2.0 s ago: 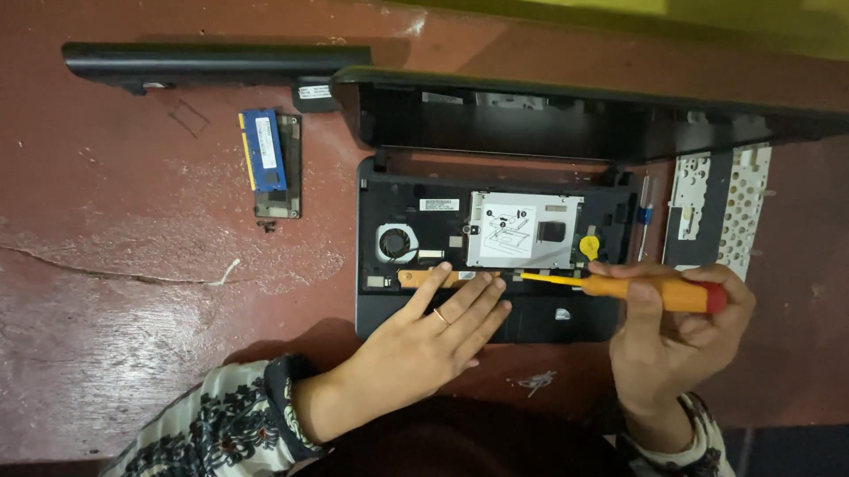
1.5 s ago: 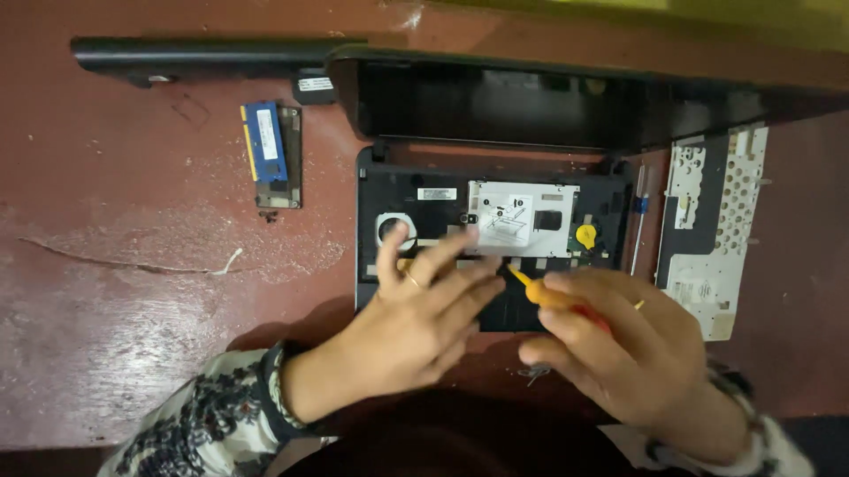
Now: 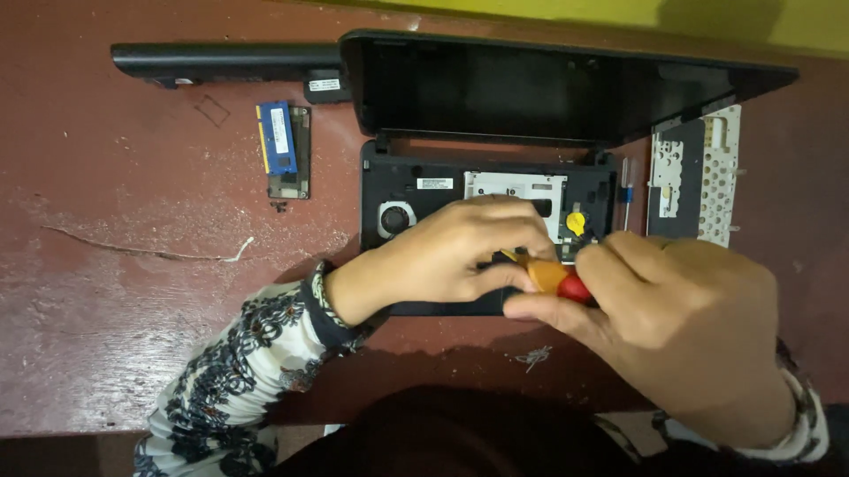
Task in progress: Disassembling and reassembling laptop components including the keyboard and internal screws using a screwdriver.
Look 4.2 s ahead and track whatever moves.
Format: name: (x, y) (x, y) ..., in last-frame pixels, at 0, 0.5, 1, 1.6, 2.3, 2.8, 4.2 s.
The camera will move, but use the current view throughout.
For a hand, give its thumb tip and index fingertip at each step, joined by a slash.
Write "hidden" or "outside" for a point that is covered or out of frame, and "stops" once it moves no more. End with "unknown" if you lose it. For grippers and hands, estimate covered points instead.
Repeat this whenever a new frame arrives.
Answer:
yellow-orange screwdriver with red cap: (545, 274) (546, 272) (551, 270) (544, 263) (563, 273) (552, 217) (482, 190)
left hand: (542, 290)/(545, 265) (543, 301)/(573, 246) (548, 303)/(586, 251) (536, 292)/(573, 240) (421, 291)/(420, 261) (396, 279)/(397, 272) (492, 203)/(481, 177)
right hand: (504, 321)/(622, 313) (511, 298)/(599, 289) (536, 305)/(598, 276) (535, 299)/(562, 260) (533, 279)/(572, 253) (550, 213)/(594, 206) (418, 242)/(536, 201)

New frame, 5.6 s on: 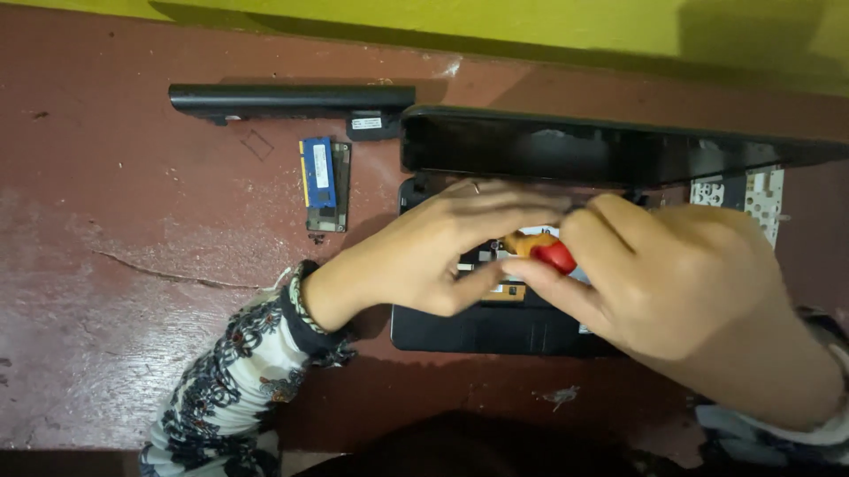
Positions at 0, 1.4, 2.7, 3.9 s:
yellow-orange screwdriver with red cap: (533, 246) (516, 247) (526, 249) (500, 242)
left hand: (507, 264)/(563, 219) (524, 264)/(538, 247) (498, 249)/(544, 245) (377, 284)/(388, 271)
right hand: (504, 276)/(607, 270) (557, 284)/(522, 248) (521, 275)/(547, 237) (480, 248)/(518, 272)

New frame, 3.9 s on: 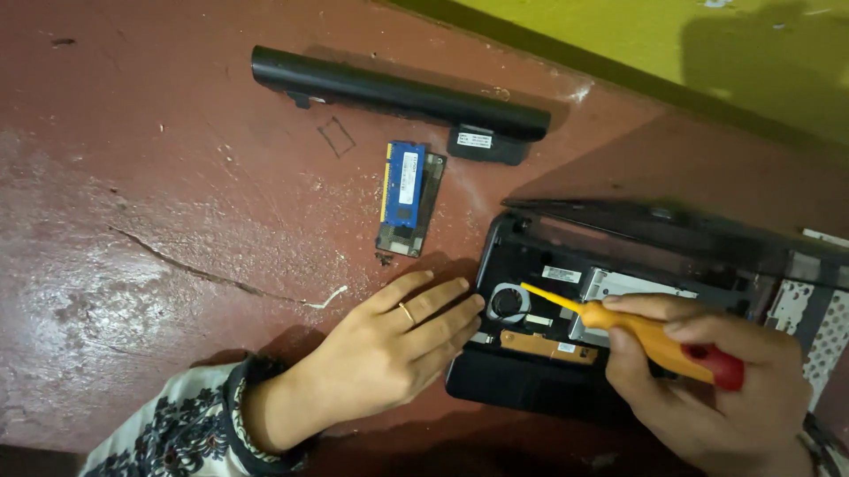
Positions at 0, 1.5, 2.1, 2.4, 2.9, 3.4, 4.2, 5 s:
yellow-orange screwdriver with red cap: (634, 333) (609, 354) (601, 364) (613, 347) (605, 363) (598, 359) (588, 354) (590, 342)
left hand: (466, 341)/(478, 326) (590, 384)/(648, 323) (601, 397)/(624, 336) (599, 357)/(621, 349) (598, 370)/(596, 359) (598, 356)/(581, 336) (595, 377)/(604, 327) (581, 343)/(589, 329)
right hand: (605, 332)/(654, 375) (553, 401)/(652, 324) (554, 399)/(679, 393) (659, 397)/(618, 363) (581, 406)/(623, 333) (548, 431)/(607, 330) (566, 377)/(621, 363) (649, 374)/(566, 363)

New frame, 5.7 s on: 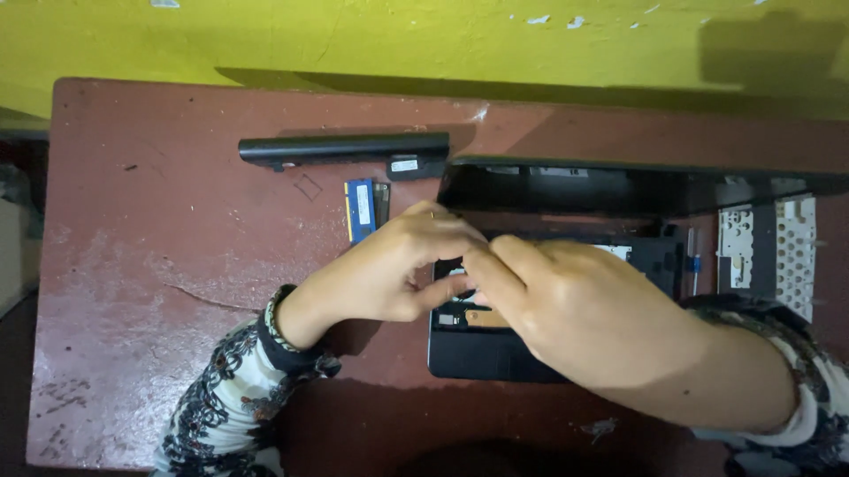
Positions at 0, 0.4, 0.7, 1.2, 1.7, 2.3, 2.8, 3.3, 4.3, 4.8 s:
yellow-orange screwdriver with red cap: (470, 276) (467, 277) (472, 276) (480, 273) (534, 271) (609, 268) (709, 336) (687, 318) (563, 312) (548, 340)
left hand: (475, 285)/(489, 269) (476, 294)/(466, 268) (465, 271)/(471, 271) (465, 263)/(475, 264) (427, 265)/(447, 249) (434, 269)/(465, 255) (434, 279)/(441, 276) (424, 280)/(441, 272) (424, 290)/(437, 276) (426, 292)/(439, 276)
right hand: (481, 303)/(474, 251) (424, 302)/(504, 286) (495, 284)/(444, 280) (473, 309)/(466, 248) (451, 265)/(484, 281) (578, 266)/(607, 244) (748, 306)/(771, 297) (734, 292)/(763, 273) (572, 296)/(612, 305) (514, 366)/(549, 344)

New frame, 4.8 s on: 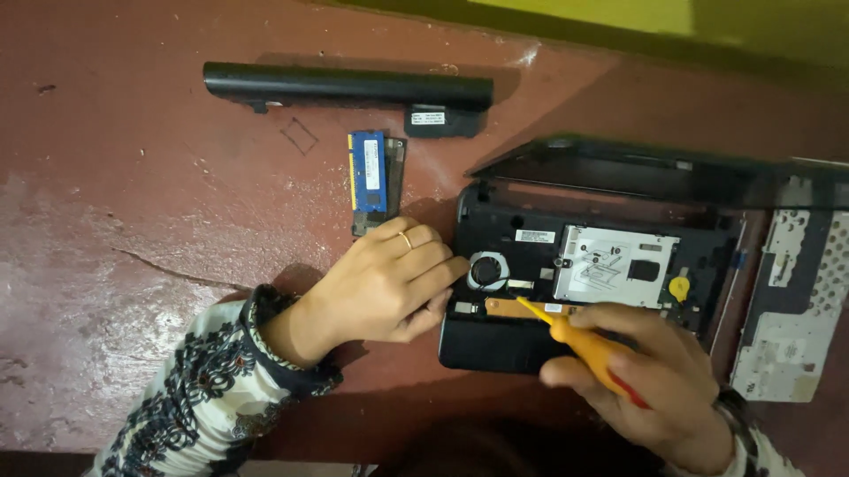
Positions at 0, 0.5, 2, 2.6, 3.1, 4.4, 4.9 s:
yellow-orange screwdriver with red cap: (589, 347) (584, 360) (599, 350) (590, 366) (592, 365) (575, 351) (579, 361)
left hand: (451, 283)/(467, 264) (567, 431)/(592, 331) (586, 361)/(592, 326) (582, 372)/(587, 354) (569, 343)/(604, 337) (546, 330)/(590, 339) (576, 374)/(578, 335)
right hand: (549, 375)/(587, 351) (579, 395)/(630, 360) (569, 458)/(632, 324) (599, 416)/(588, 343) (597, 424)/(584, 356) (634, 406)/(568, 375) (546, 408)/(613, 367)

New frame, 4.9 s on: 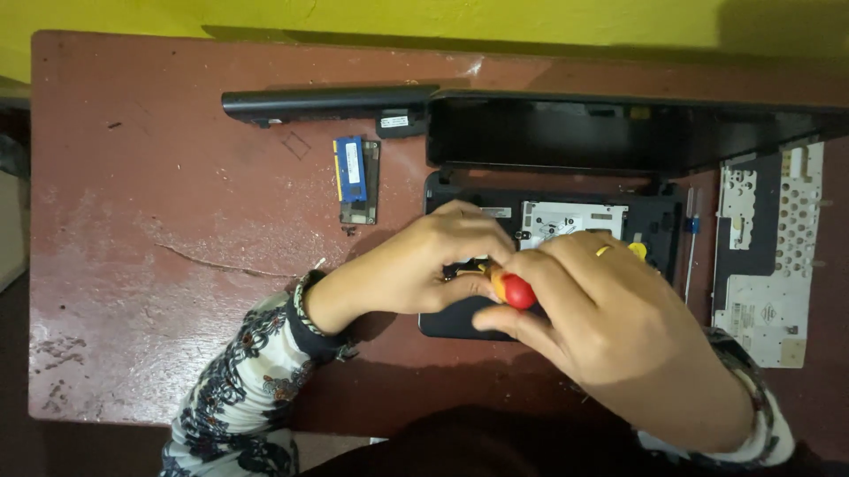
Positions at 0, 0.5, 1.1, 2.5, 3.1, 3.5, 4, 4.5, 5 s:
yellow-orange screwdriver with red cap: (504, 285) (497, 277) (496, 279) (509, 291) (525, 287) (599, 227) (559, 239) (537, 228) (542, 229)
left hand: (505, 299)/(511, 271) (500, 283)/(526, 278) (491, 280)/(494, 280) (425, 309)/(439, 236) stops
right hand: (476, 323)/(523, 278) (506, 310)/(492, 291) (525, 308)/(467, 293) (494, 286)/(528, 289) (503, 284)/(523, 264) (593, 228)/(635, 217) (540, 260)/(541, 239) (524, 252)/(563, 250) (532, 245)/(551, 229)

